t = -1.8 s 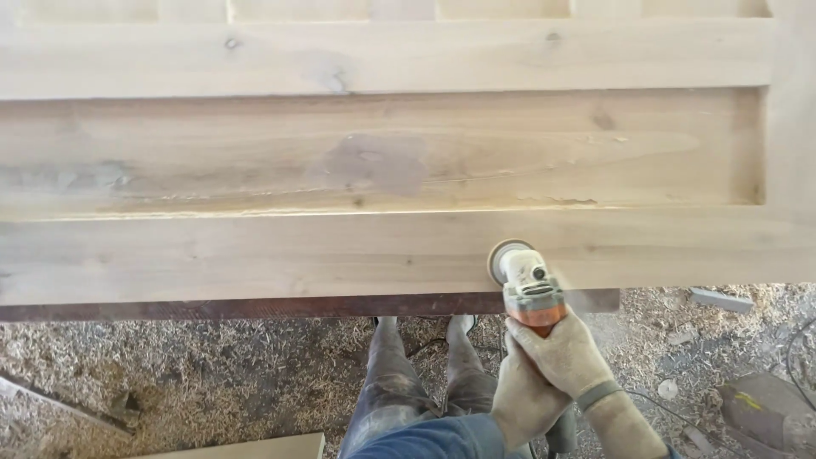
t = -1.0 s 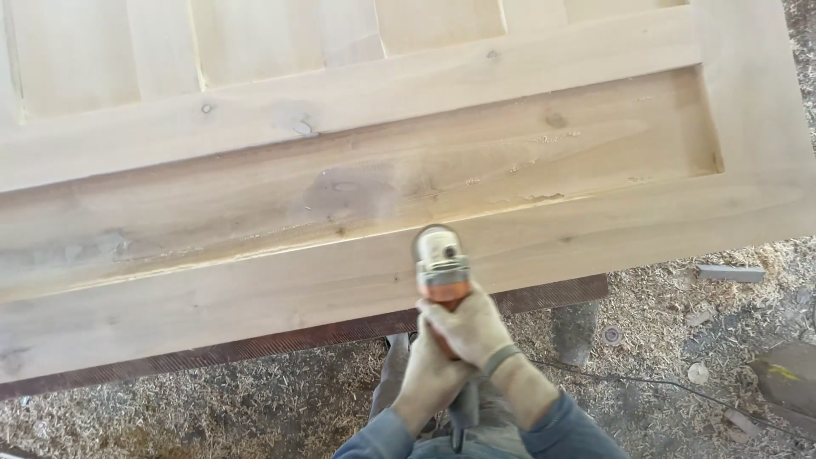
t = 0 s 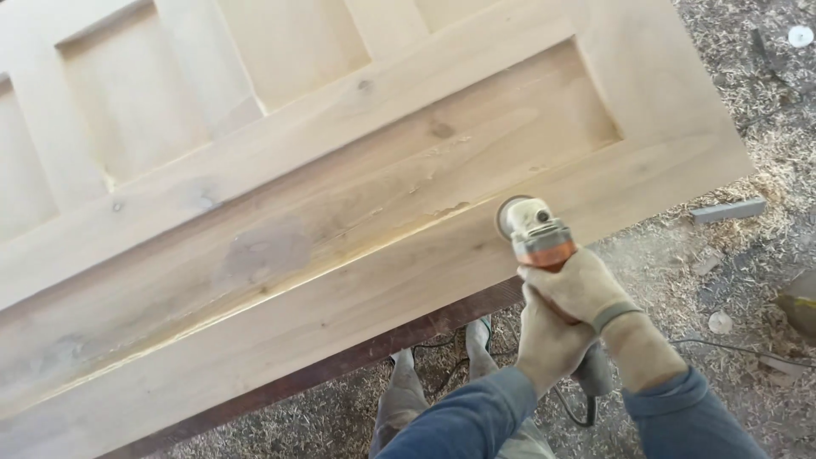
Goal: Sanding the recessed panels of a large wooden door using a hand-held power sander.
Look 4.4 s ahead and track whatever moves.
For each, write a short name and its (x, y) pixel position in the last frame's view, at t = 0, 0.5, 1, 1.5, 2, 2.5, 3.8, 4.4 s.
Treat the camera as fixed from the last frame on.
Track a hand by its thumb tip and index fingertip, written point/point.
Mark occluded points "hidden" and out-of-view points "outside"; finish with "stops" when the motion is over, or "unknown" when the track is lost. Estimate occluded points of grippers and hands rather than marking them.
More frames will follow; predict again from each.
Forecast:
orange and grey power sander: (544, 246) (475, 237) (524, 295) (717, 232) (569, 282) (431, 330) (507, 274) (240, 360)
left hand: (611, 318)/(555, 281) (535, 304)/(510, 276) (601, 332)/(583, 316) (775, 311)/(702, 262) (635, 364)/(585, 312) (510, 388)/(484, 356) (349, 303)/(325, 264) (90, 390)/(52, 368)
right hand: (524, 275)/(542, 268) (462, 267)/(478, 262) (526, 329)/(545, 309) (680, 251)/(697, 260) (545, 310)/(551, 305) (446, 366)/(458, 344) (483, 300)/(507, 296) (235, 390)/(261, 363)

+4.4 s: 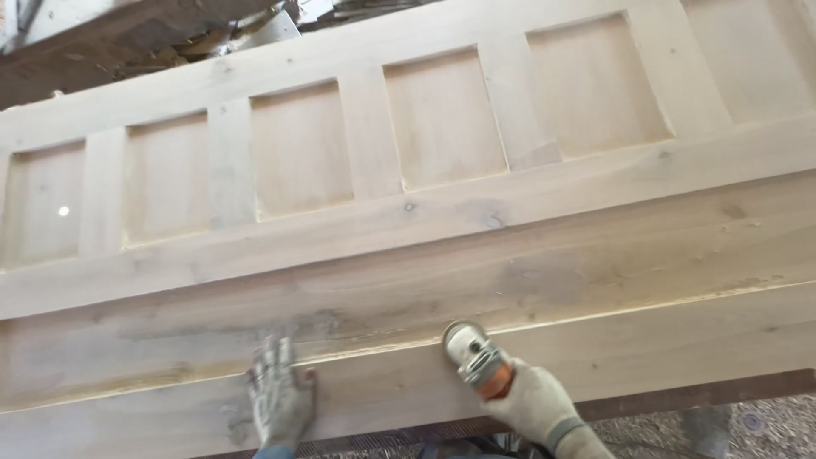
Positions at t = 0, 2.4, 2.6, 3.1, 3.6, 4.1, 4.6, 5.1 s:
orange and grey power sander: (487, 371) hidden (198, 372) (59, 356) (92, 355) (53, 331) (55, 376) (113, 367)
left hand: (312, 366)/(284, 337) outside/(214, 411) outside/(198, 390) (54, 431)/(77, 378) (86, 418)/(105, 374) (50, 393)/(68, 352) (57, 426)/(80, 392) (97, 435)/(133, 390)

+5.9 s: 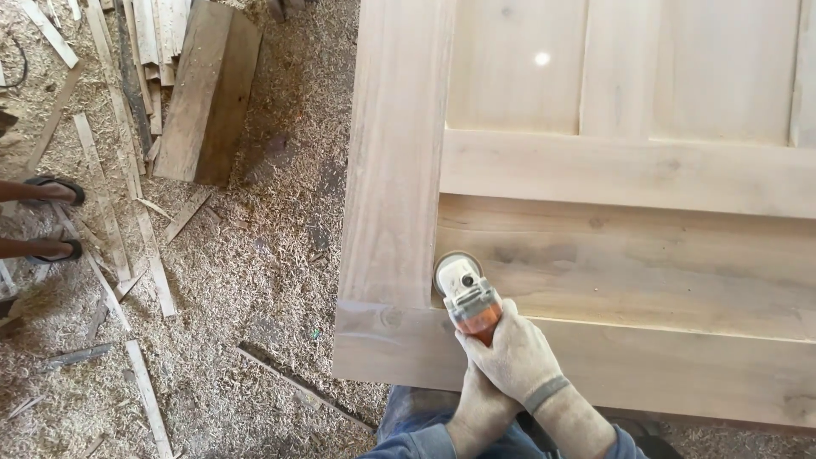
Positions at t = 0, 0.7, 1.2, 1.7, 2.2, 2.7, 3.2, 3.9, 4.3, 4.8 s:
orange and grey power sander: (474, 310) (485, 318) (565, 327) (497, 308) (520, 319) (630, 329) (809, 341) (623, 327) (497, 315) (724, 354)
left hand: (540, 387)/(506, 334) (561, 376)/(544, 354) (646, 388)/(635, 371) (575, 358)/(558, 337) (610, 371)/(589, 351) (715, 390)/(692, 369) outside (699, 387)/(677, 366) (583, 352)/(565, 339) (775, 386)/(786, 388)
right hand: (459, 333)/(495, 319) (480, 342)/(504, 317) (568, 358)/(584, 330) (497, 336)/(526, 311) (527, 350)/(552, 322) (637, 361)/(664, 338) (771, 368)/(788, 356) (616, 354)/(635, 320) (518, 346)/(530, 316) (729, 389)/(743, 361)

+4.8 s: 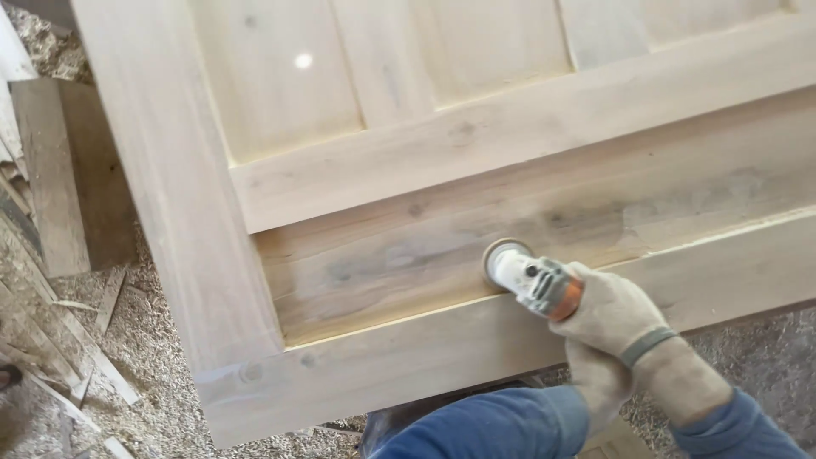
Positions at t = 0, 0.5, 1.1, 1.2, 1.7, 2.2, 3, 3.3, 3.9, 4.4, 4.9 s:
orange and grey power sander: (552, 291) (663, 246) (438, 291) (394, 301) (361, 330) (453, 321) (577, 294) (628, 268) (481, 292) (486, 288) (389, 292)
left hand: (598, 305)/(611, 301) (725, 327)/(673, 299) (506, 353)/(452, 316) (463, 353)/(407, 320) (442, 375)/(417, 346) (538, 384)/(513, 348) (651, 382)/(632, 348) (652, 365)/(603, 302) (517, 388)/(480, 320) (542, 369)/(526, 337) (442, 372)/(402, 310)
right hand: (553, 327)/(562, 295) (630, 281)/(653, 274) (427, 325)/(458, 292) (384, 336)/(419, 298) (350, 367)/(384, 336) (445, 353)/(477, 333) (556, 320)/(587, 307) (586, 283)/(617, 280) (457, 312)/(487, 297) (463, 319)/(495, 298) (368, 317)/(408, 294)

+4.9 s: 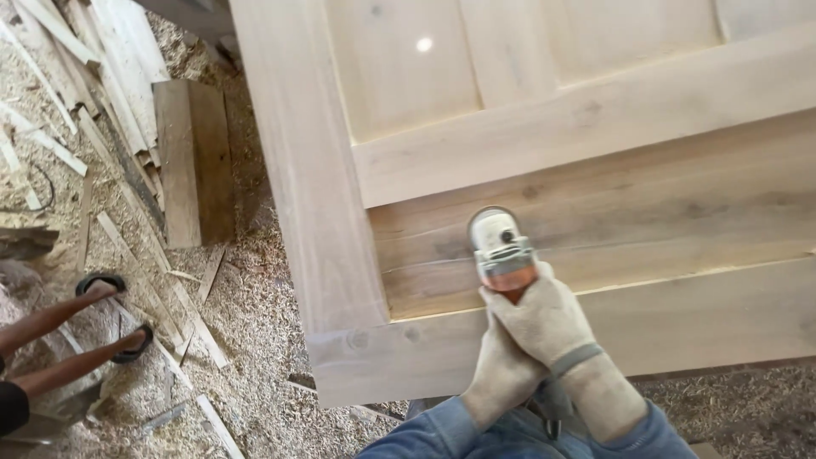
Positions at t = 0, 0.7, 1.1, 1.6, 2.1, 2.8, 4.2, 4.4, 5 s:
orange and grey power sander: (507, 269) (467, 287) (574, 282) (658, 276) (457, 291) (684, 277) (671, 272) (605, 256) (411, 272)
left hand: (567, 347)/(518, 288) (547, 341)/(531, 317) (665, 360)/(640, 327) (689, 381)/(631, 310) (523, 366)/(482, 313) (714, 383)/(664, 322) (718, 379)/(662, 319) (652, 358)/(592, 293) (484, 321)/(438, 289)
right hand: (487, 290)/(522, 274) (458, 314)/(488, 288) (556, 309)/(596, 290) (618, 292)/(646, 290) (443, 319)/(476, 296) (640, 297)/(666, 294) (630, 296)/(661, 288) (576, 280)/(604, 273) (399, 303)/(435, 276)

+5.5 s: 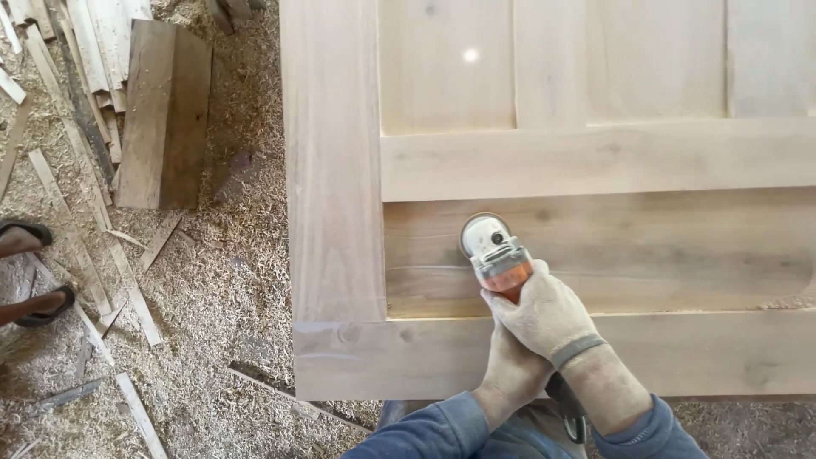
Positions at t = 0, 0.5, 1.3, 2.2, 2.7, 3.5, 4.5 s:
orange and grey power sander: (504, 269) (634, 264) (407, 268) (656, 279) (589, 263) (418, 263) (719, 252)
left hand: (574, 340)/(539, 298) (670, 362)/(630, 304) (467, 330)/(429, 292) (704, 373)/(662, 317) (620, 360)/(582, 303) (485, 324)/(445, 285) (746, 353)/(692, 292)
right hand: (484, 295)/(525, 277) (600, 286)/(626, 281) (393, 293)/(427, 278) (625, 299)/(648, 299) (562, 278)/(580, 279) (403, 293)/(441, 274) (678, 269)/(691, 278)

